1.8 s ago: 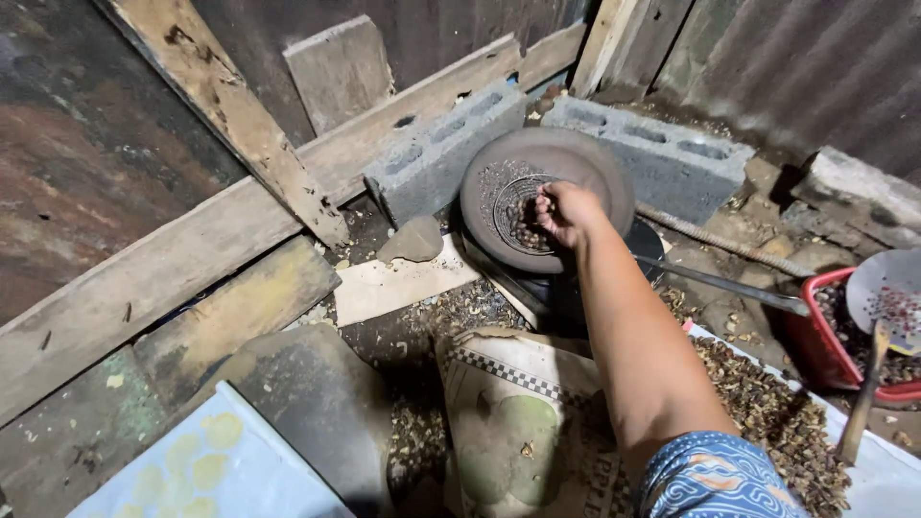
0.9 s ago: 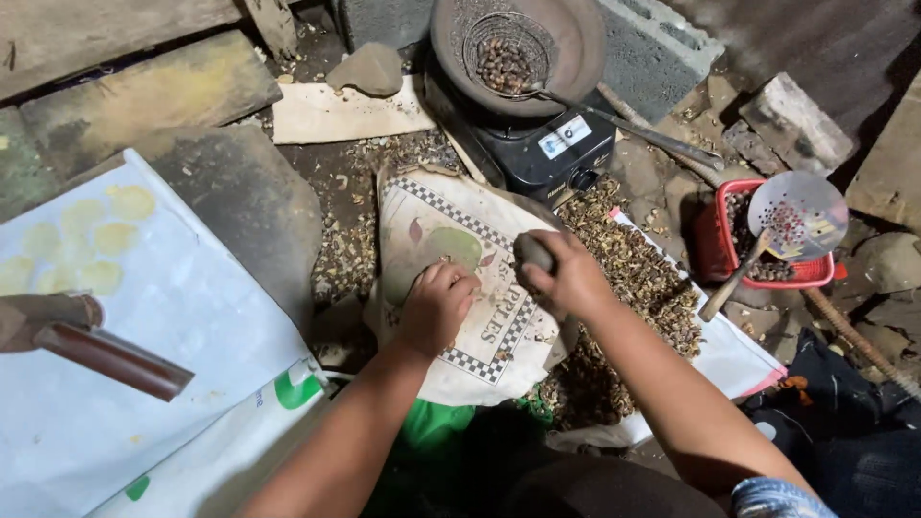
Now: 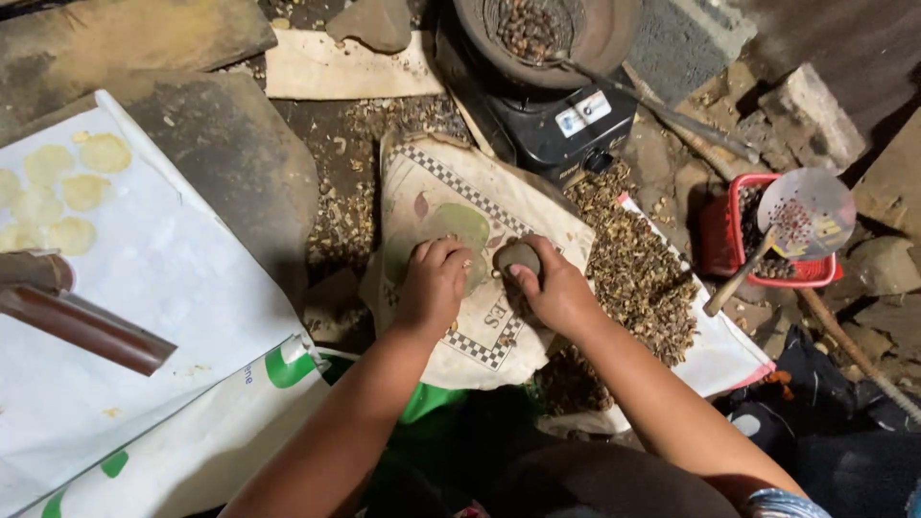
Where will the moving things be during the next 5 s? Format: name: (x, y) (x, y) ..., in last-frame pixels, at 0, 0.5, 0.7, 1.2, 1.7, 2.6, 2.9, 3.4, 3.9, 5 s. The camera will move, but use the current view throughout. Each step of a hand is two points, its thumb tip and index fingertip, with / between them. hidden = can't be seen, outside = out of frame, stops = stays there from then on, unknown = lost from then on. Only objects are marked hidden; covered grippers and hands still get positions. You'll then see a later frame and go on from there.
round grey stone: (517, 259) (501, 252) (494, 264) (488, 271) (504, 270) (495, 247) (486, 245) (484, 253) (454, 257) (488, 237)
left hand: (465, 270)/(471, 252) (472, 275)/(466, 257) (455, 265)/(458, 249) (456, 268)/(456, 252) (475, 267)/(469, 255) (469, 271)/(466, 257) (448, 268)/(450, 253) (451, 260)/(449, 250) (451, 270)/(444, 245) (452, 268)/(453, 254)
right hand: (514, 267)/(524, 238) (503, 269)/(509, 234) (494, 273)/(498, 239) (497, 285)/(498, 250) (500, 280)/(509, 246) (497, 271)/(502, 234) (486, 258)/(493, 224) (482, 269)/(484, 233) (459, 270)/(461, 240) (485, 249)/(490, 217)

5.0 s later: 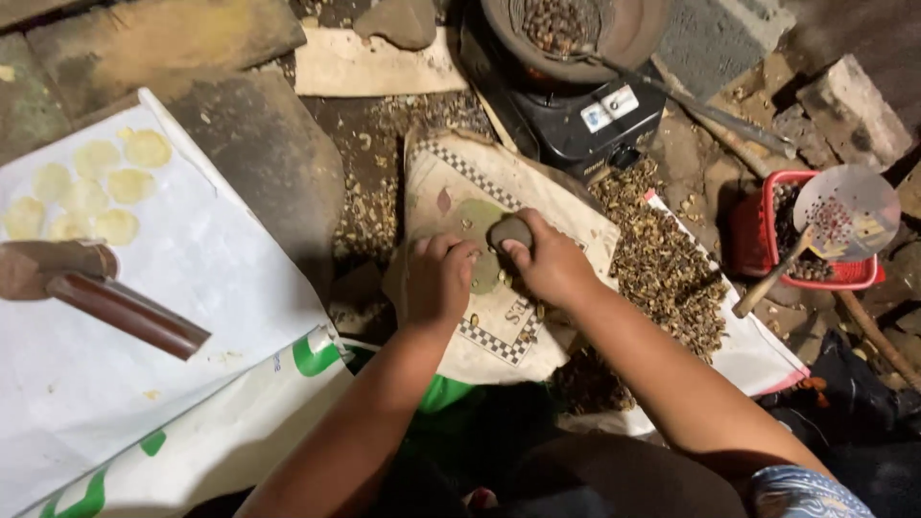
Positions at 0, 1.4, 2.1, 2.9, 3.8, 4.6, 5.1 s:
round grey stone: (509, 233) (482, 253) (495, 243) (482, 243) (540, 205) (524, 189) (502, 198)
left hand: (473, 263)/(474, 249) (470, 265)/(463, 235) (472, 261)/(464, 244) (455, 251)/(455, 239) (472, 262)/(465, 238) (488, 203)/(492, 192) (467, 209)/(475, 190)
right hand: (506, 244)/(512, 212) (490, 274)/(484, 240) (495, 264)/(500, 228) (487, 266)/(485, 235) (533, 213)/(547, 181) (519, 188)/(535, 164) (501, 196)/(519, 177)

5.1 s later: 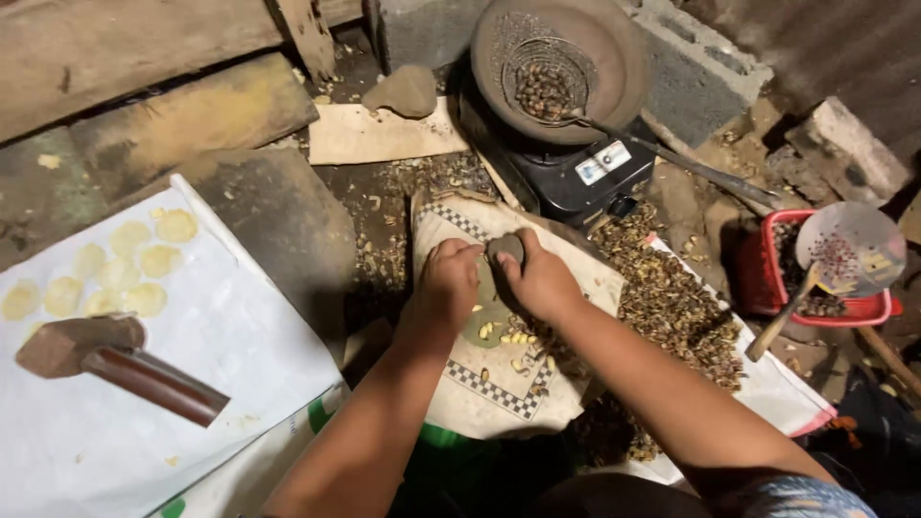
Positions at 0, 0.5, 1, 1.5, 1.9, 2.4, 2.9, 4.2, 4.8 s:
round grey stone: (505, 249) (555, 293) (571, 295) stops
handful of nuts: (511, 337) (511, 337) (511, 337) (511, 337) (524, 320) hidden hidden (495, 332) hidden
left hand: (471, 263)/(477, 245) (472, 326)/(474, 316) (497, 333)/(499, 324) (455, 312)/(448, 313) (449, 349)/(450, 347) (449, 361)/(453, 355) (480, 336)/(484, 326) (481, 326)/(486, 324) (108, 243)/(139, 214)
right hand: (503, 251)/(519, 231) (560, 329)/(557, 294) (542, 341)/(539, 334) (538, 353)/(539, 343) (525, 334)/(519, 325) (486, 269)/(488, 265) (517, 322)/(520, 316) (509, 358)/(505, 340) (298, 387)/(272, 361)

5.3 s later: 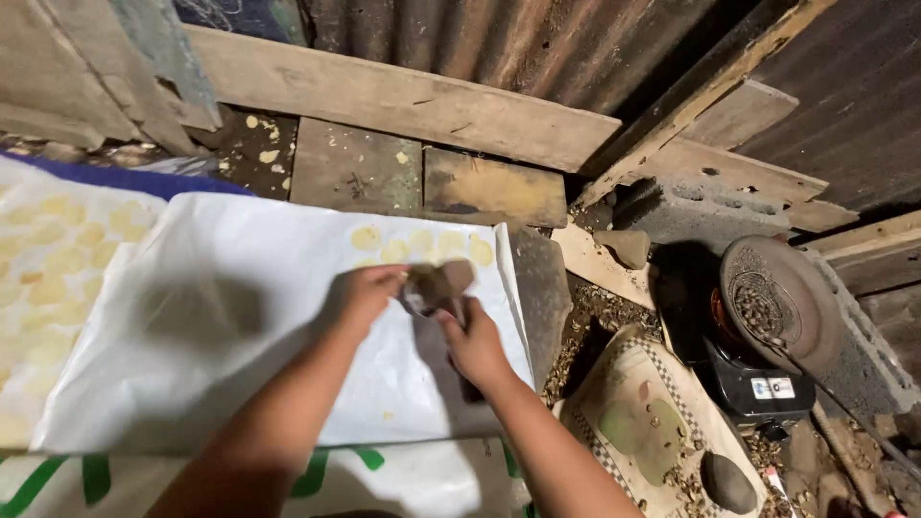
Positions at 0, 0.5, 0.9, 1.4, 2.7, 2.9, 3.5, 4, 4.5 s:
metal hammer with brown handle: (446, 299) (598, 275) (526, 264) (586, 260) (535, 266) (542, 278) (489, 296) (487, 295) (500, 286)
left hand: (398, 275)/(405, 269) (487, 277)/(484, 272) (442, 282)/(446, 273) (478, 282)/(494, 270) (466, 291)/(469, 275) (458, 287)/(462, 264) (416, 282)/(414, 275) (442, 291)/(439, 274) (391, 280)/(391, 269)
right hand: (441, 317)/(457, 312) (568, 292)/(574, 292) (510, 284)/(530, 289) (553, 282)/(564, 287) (521, 288)/(537, 296) (514, 300)/(527, 300) (482, 311)/(506, 308) (497, 311)/(517, 294) (487, 301)/(510, 289)

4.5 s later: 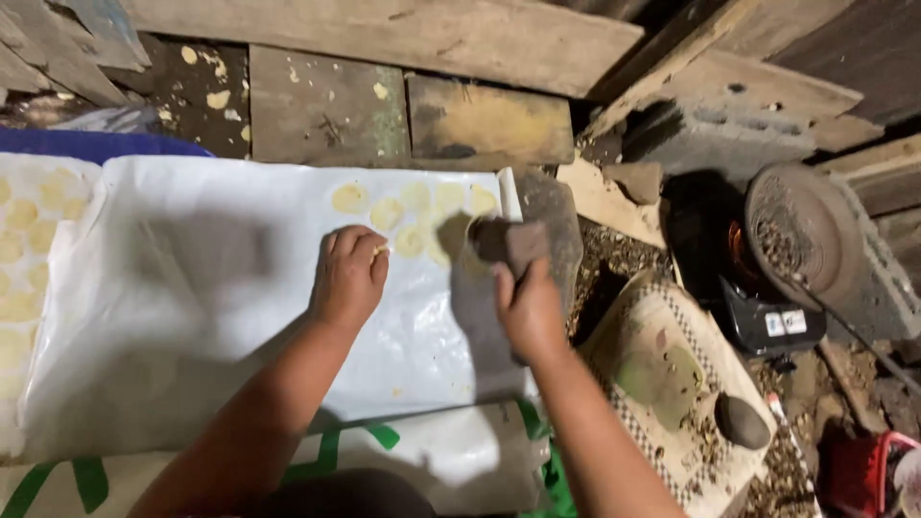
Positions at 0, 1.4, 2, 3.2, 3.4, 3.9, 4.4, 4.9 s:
metal hammer with brown handle: (511, 253) (514, 270) (473, 271) (429, 280) (433, 276) (446, 265) (435, 281) (431, 251)
left hand: (384, 252)/(383, 240) (410, 275)/(407, 267) (361, 270)/(338, 225) (386, 278)/(384, 249) (360, 293)/(359, 275) (391, 286)/(387, 277) (360, 285)/(362, 277) (326, 307)/(336, 285)
right hand: (496, 270)/(520, 253) (502, 293)/(521, 286) (467, 293)/(495, 285) (439, 300)/(453, 285) (431, 302)/(457, 290) (438, 286)/(458, 282) (430, 304)/(456, 291) (426, 279)/(456, 265)

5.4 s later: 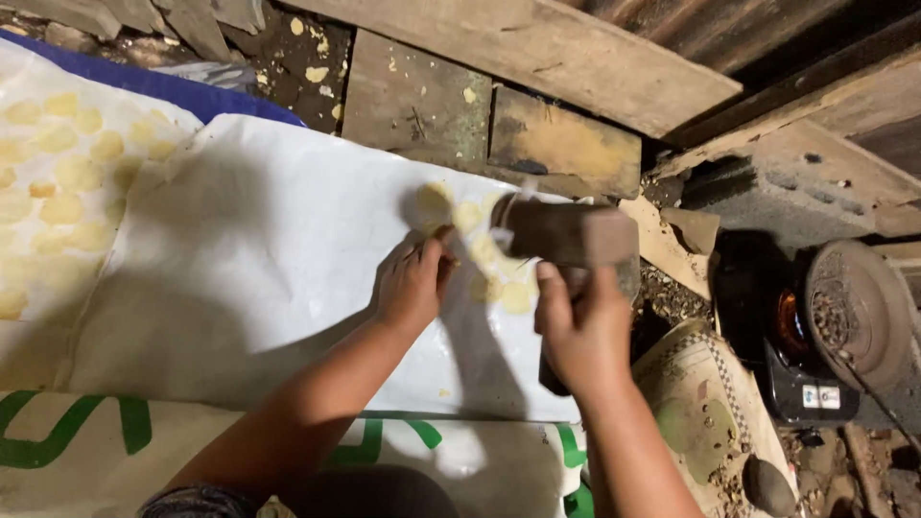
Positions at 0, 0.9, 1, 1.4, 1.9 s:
metal hammer with brown handle: (567, 248) (474, 236) (477, 217) (471, 239) (507, 312)
left hand: (449, 266)/(447, 238) (397, 263)/(404, 237) (399, 265)/(406, 241) (399, 262)/(404, 240) (380, 204)/(372, 168)
right hand: (528, 280)/(546, 272) (466, 255)/(496, 246) (470, 237)/(499, 230) (462, 261)/(490, 255) (498, 330)/(523, 318)

